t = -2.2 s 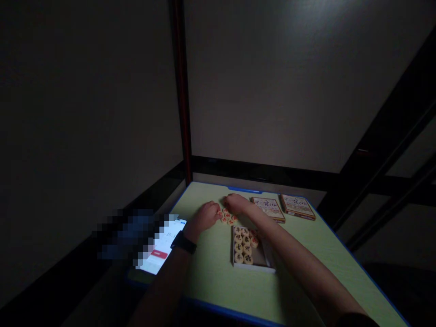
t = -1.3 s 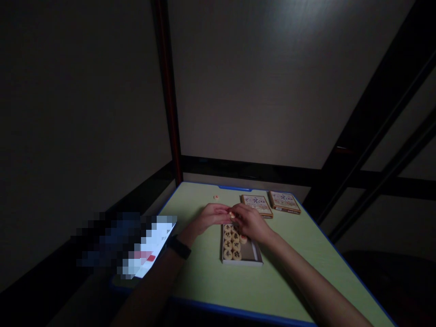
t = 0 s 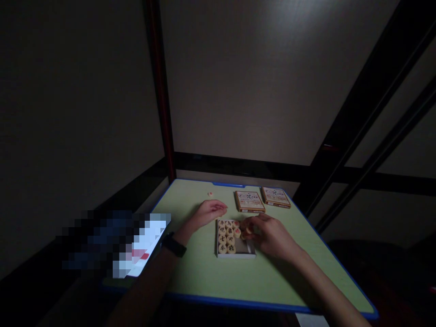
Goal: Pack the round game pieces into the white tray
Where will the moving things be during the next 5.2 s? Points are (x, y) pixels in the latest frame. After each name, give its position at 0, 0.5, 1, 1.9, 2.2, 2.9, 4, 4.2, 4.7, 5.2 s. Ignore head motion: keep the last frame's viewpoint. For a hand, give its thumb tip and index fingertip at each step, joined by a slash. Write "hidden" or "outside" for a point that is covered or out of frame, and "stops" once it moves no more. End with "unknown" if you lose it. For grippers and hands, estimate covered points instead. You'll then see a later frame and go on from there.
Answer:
round wooden game piece: (210, 193) (210, 193) (210, 193) (210, 193) (210, 193) (207, 190) hidden hidden (237, 227) hidden
round wooden game piece: hidden hidden hidden (198, 212) (199, 210) hidden hidden hidden (220, 209) (221, 210)
left hand: (229, 213)/(226, 210) (229, 215)/(227, 212) (230, 215)/(227, 212) (196, 201)/(197, 199) (201, 211)/(201, 209) (200, 210)/(201, 210) (200, 202)/(205, 197) (217, 198)/(218, 202) (224, 202)/(225, 207) (226, 205)/(225, 209)
right hand: (250, 235)/(245, 229) (245, 232)/(241, 231) (247, 236)/(242, 233) (240, 221)/(234, 216) (223, 205)/(216, 203) (211, 196)/(207, 197) (213, 212)/(209, 207) (216, 206)/(214, 200) (242, 230)/(236, 232) (242, 243)/(238, 247)

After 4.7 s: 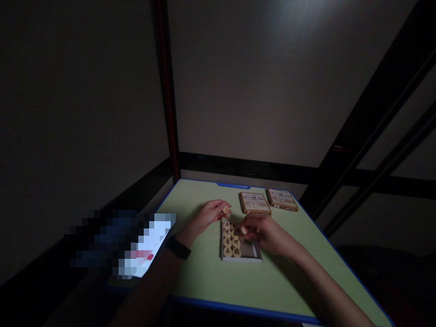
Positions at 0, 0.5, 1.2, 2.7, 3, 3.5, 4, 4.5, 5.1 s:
left hand: (229, 203)/(230, 208) (231, 206)/(230, 210) (232, 206)/(231, 211) (215, 196)/(216, 199) (212, 196)/(213, 199) (210, 201)/(212, 205) (214, 214)/(215, 208) (219, 219)/(220, 203) (205, 206)/(213, 202)
right hand: (247, 233)/(242, 235) (247, 246)/(244, 250) (246, 243)/(241, 243) (248, 245)/(243, 241) (250, 247)/(245, 243) (250, 249)/(245, 245) (253, 238)/(246, 237) (235, 214)/(224, 208) (233, 211)/(226, 213)

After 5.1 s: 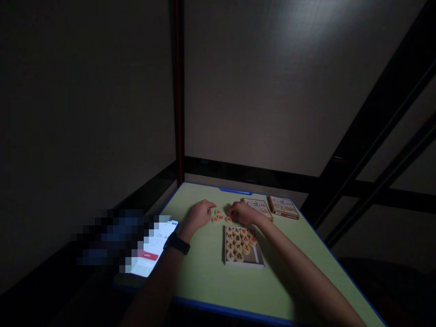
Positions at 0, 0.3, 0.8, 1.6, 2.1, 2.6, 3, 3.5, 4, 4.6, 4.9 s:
round wooden game piece: (228, 220) (228, 220) (228, 220) (228, 220) (228, 220) (228, 220) (228, 220) (228, 217) (234, 214) (241, 215) (239, 216)
left hand: (208, 210)/(216, 207) (209, 207)/(216, 203) (202, 209)/(204, 206) (207, 209)/(208, 210) (209, 209)/(210, 210) (210, 211)/(210, 212) (209, 209)/(209, 212) (207, 213)/(211, 213) (208, 215)/(211, 215) (233, 216)/(228, 213) (235, 216)/(232, 216)
right hand: (235, 216)/(228, 218) (231, 211)/(227, 212) (218, 213)/(216, 213) (254, 250)/(245, 243) (263, 242)/(256, 244) (253, 249)/(243, 241) (255, 250)/(246, 243) (231, 220)/(227, 219) (238, 217)/(233, 218) (233, 221)/(237, 217) (233, 222)/(235, 217)

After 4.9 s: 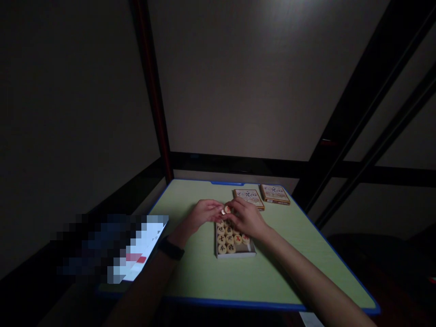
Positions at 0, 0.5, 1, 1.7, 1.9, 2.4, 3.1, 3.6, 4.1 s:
round wooden game piece: (228, 209) (225, 211) (225, 211) (224, 213) (223, 214) (224, 213) (227, 211) (248, 246) (249, 247)
left hand: (225, 209)/(223, 208) (224, 207)/(224, 205) (224, 209)/(227, 205) (223, 212)/(226, 203) (224, 213)/(226, 204) (225, 212)/(227, 204) (224, 210)/(227, 202) (236, 240)/(235, 242) (238, 251)/(244, 252)
right hand: (224, 214)/(225, 210) (226, 214)/(223, 210) (223, 215)/(222, 209) (219, 221)/(219, 207) (221, 219)/(220, 211) (224, 217)/(219, 208) (227, 216)/(221, 207) (249, 250)/(240, 250) (253, 251)/(249, 257)

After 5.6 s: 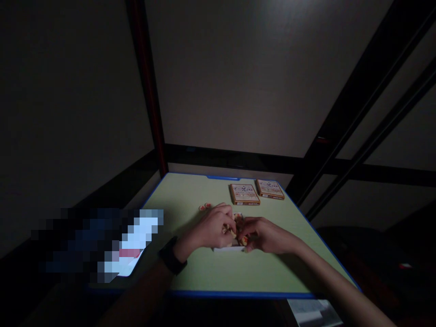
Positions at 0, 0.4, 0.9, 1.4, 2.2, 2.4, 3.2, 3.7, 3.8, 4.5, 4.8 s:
round wooden game piece: (202, 207) (201, 207) (201, 206) (202, 207) (238, 240) (238, 241) (242, 245) hidden hidden hidden hidden
round wooden game piece: (208, 205) (208, 205) (208, 205) (208, 205) (208, 205) (208, 205) (208, 205) (208, 205) (208, 205) (209, 203) (233, 223)
left hand: (230, 235)/(237, 237) (222, 219)/(228, 222) (201, 203)/(204, 201) (202, 208)/(202, 209) (237, 244)/(239, 240) (241, 248)/(239, 245) (239, 248)/(241, 251) (232, 233)/(235, 238) (223, 217)/(227, 219) (207, 206)/(211, 208) (229, 225)/(233, 216)

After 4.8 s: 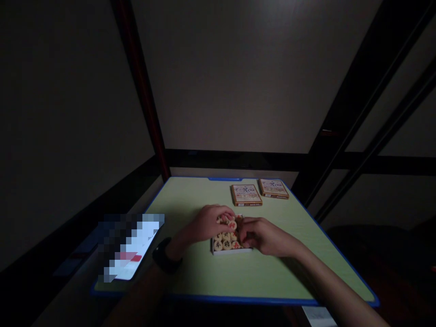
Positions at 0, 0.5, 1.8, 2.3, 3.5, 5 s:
printed cardboard box lid: (273, 188) (273, 188) (273, 188) (273, 188) (272, 189) (233, 233)
round wooden game piece: (232, 225) (236, 234) (236, 241) hidden hidden hidden
left hand: (229, 227)/(232, 218) (236, 240)/(241, 229) (235, 249)/(244, 241) (234, 232)/(236, 231) (224, 212)/(222, 223) (222, 213)/(224, 217)
right hand: (245, 245)/(241, 246) (249, 244)/(245, 241) (249, 244)/(244, 244) (247, 245)/(244, 244) (263, 189)/(269, 185) (237, 233)/(236, 222)

